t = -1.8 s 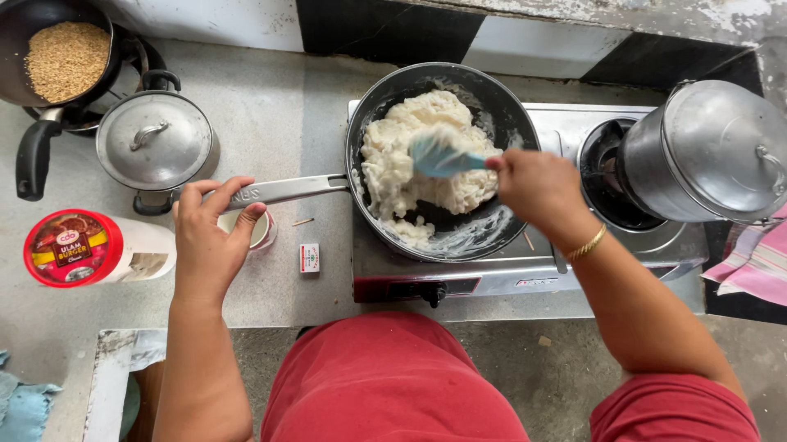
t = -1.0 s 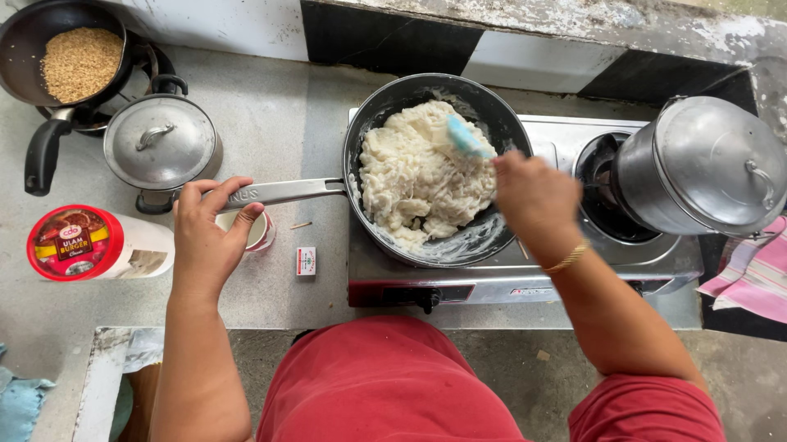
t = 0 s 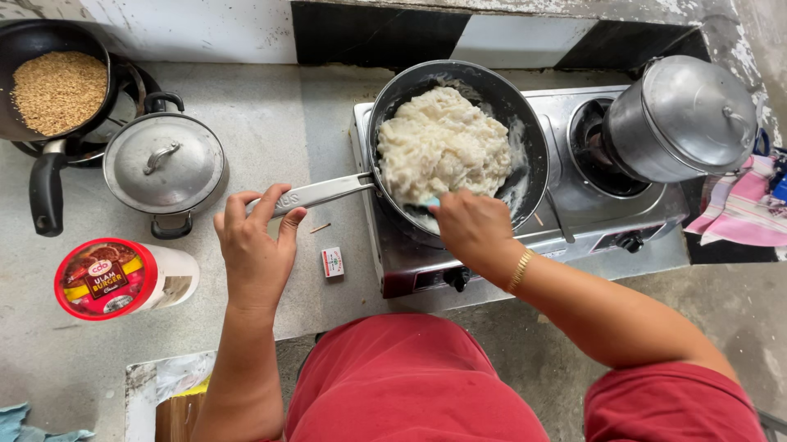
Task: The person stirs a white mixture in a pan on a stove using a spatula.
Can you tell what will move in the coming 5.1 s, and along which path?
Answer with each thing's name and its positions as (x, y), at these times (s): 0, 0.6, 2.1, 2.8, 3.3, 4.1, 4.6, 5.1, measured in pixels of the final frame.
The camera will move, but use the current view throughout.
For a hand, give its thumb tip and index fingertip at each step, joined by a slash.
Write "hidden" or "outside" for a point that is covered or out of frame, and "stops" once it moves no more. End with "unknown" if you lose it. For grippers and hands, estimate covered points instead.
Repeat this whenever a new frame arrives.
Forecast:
light blue plastic spatula: (432, 203) (497, 134) (462, 222) (489, 131) (544, 169) (499, 196) (418, 156) (422, 177)
right hand: (430, 206)/(451, 216) (515, 136)/(521, 169) (481, 218)/(502, 224) (502, 125)/(529, 153) (571, 170)/(576, 210) (523, 224)/(525, 219) (429, 176)/(433, 178) (432, 201)/(435, 200)

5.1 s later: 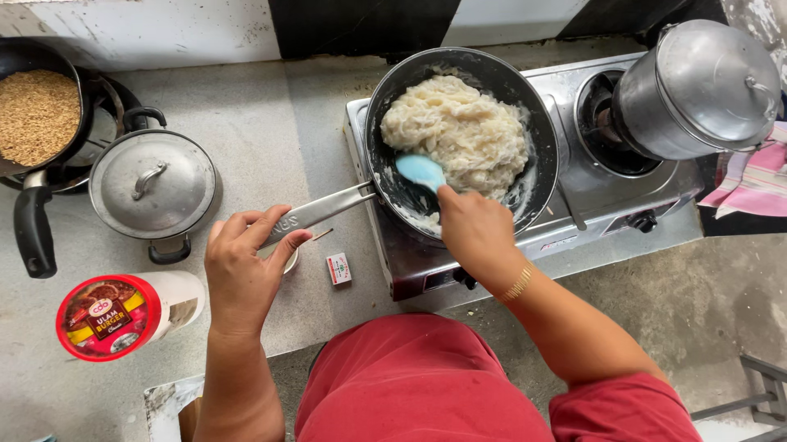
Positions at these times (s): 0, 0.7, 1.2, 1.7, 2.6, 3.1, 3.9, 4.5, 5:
light blue plastic spatula: (432, 179) (433, 171) (451, 199) (484, 178) (477, 182) (541, 210) (484, 177) (527, 186) (520, 105)
left hand: (311, 237)/(287, 208) (309, 238)/(288, 210) (308, 237)/(288, 208) (305, 235)/(289, 204) (308, 240)/(311, 217) (310, 240)/(312, 219) (307, 247)/(307, 223) (321, 248)/(311, 222) (317, 241)/(306, 217)
right hand: (444, 205)/(447, 203) (446, 193)/(446, 193) (464, 229)/(461, 224) (507, 209)/(512, 205) (474, 211)/(482, 216) (562, 232)/(559, 222) (498, 193)/(498, 190) (542, 198)/(540, 190) (537, 115)/(547, 116)

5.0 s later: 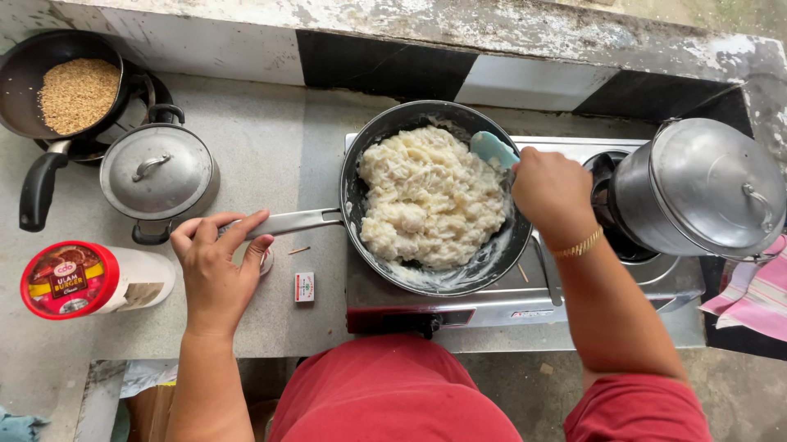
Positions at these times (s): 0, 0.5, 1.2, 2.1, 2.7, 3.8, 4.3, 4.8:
light blue plastic spatula: (502, 155) (450, 146) (472, 220) (456, 203) (457, 125) (505, 215) (500, 221) (435, 188)
right hand: (516, 168)/(528, 170) (470, 149)/(453, 152) (534, 236)/(494, 221) (479, 206)/(494, 215) (483, 129)/(490, 133) (550, 209)/(510, 207) (521, 229)/(527, 224) (467, 189)/(469, 194)

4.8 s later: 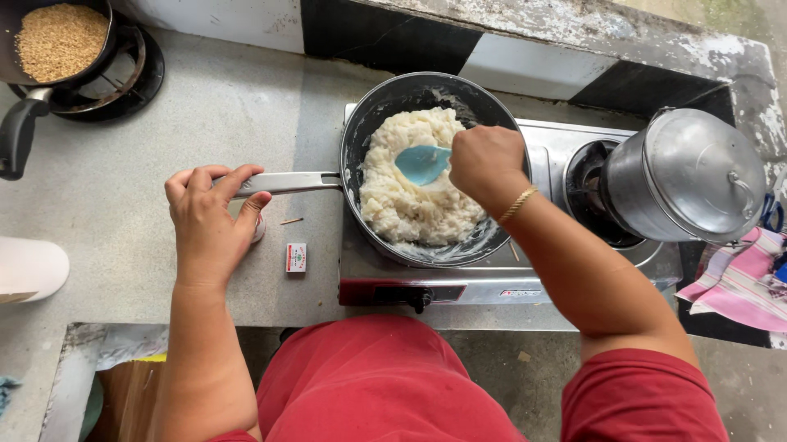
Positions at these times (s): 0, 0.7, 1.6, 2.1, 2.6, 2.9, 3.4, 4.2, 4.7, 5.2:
light blue plastic spatula: (434, 161) (468, 121) (486, 205) (531, 173) (452, 170) (446, 142) (462, 227) (420, 143) (490, 152) (446, 161)
left hand: (272, 198)/(259, 173) (267, 198)/(254, 173) (278, 203)/(262, 178) (278, 197)/(254, 167) (269, 194)/(251, 176) (265, 196)/(253, 167) (259, 184)/(254, 156) (267, 194)/(262, 168) stops
right hand: (465, 162)/(467, 168) (487, 133)/(491, 139) (535, 213)/(506, 208) (562, 194)/(564, 187) (471, 176)/(490, 175) (472, 142)/(484, 149) (483, 231)/(515, 239) (439, 152)/(457, 175) (506, 159)/(510, 198) (455, 172)/(467, 206)

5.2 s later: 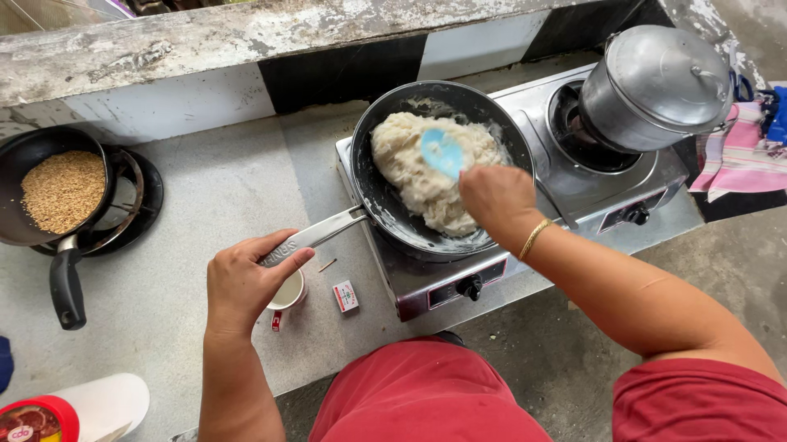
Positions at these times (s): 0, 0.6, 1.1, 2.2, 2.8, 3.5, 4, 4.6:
light blue plastic spatula: (450, 162) (423, 196) hidden (515, 148) (414, 186) (510, 213) (500, 227) (500, 227)
left hand: (313, 255)/(294, 238) (310, 252)/(295, 236) (309, 254)/(295, 236) (308, 255)/(283, 234) (312, 254)/(289, 230) (330, 274)/(306, 244) unknown
right hand: (462, 168)/(484, 194) (449, 206)/(461, 207) (389, 147)/(393, 149) (536, 161)/(542, 171) (437, 210)/(441, 217) (519, 232)/(528, 220) (549, 222)/(552, 215) (568, 210)/(566, 211)

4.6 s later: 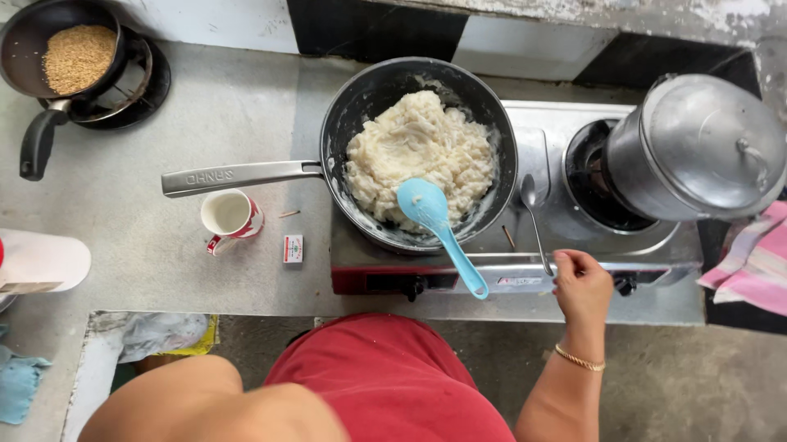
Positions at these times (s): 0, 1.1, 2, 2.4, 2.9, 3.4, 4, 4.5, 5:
light blue plastic spatula: (443, 233) (443, 233) (443, 233) (443, 233) (443, 233) (443, 233) (443, 233) (443, 233) (445, 204)
metal spoon: (536, 223) (592, 200) (511, 188) (523, 206) (754, 314) (612, 203) (530, 224) stops
left hand: outside (301, 314)/(323, 304) (303, 310)/(319, 298) (300, 313)/(317, 300) (284, 337)/(303, 317) (305, 350)/(319, 332) (439, 438)/(456, 428) outside/(421, 409) (215, 264)/(237, 221)
right hand: (555, 251)/(556, 253) (631, 232)/(619, 222) (570, 185)/(553, 189) (598, 175)/(582, 186) outside/(762, 288) (697, 231)/(673, 237) (546, 251)/(559, 250) (527, 264)/(543, 260) (464, 241)/(465, 216)

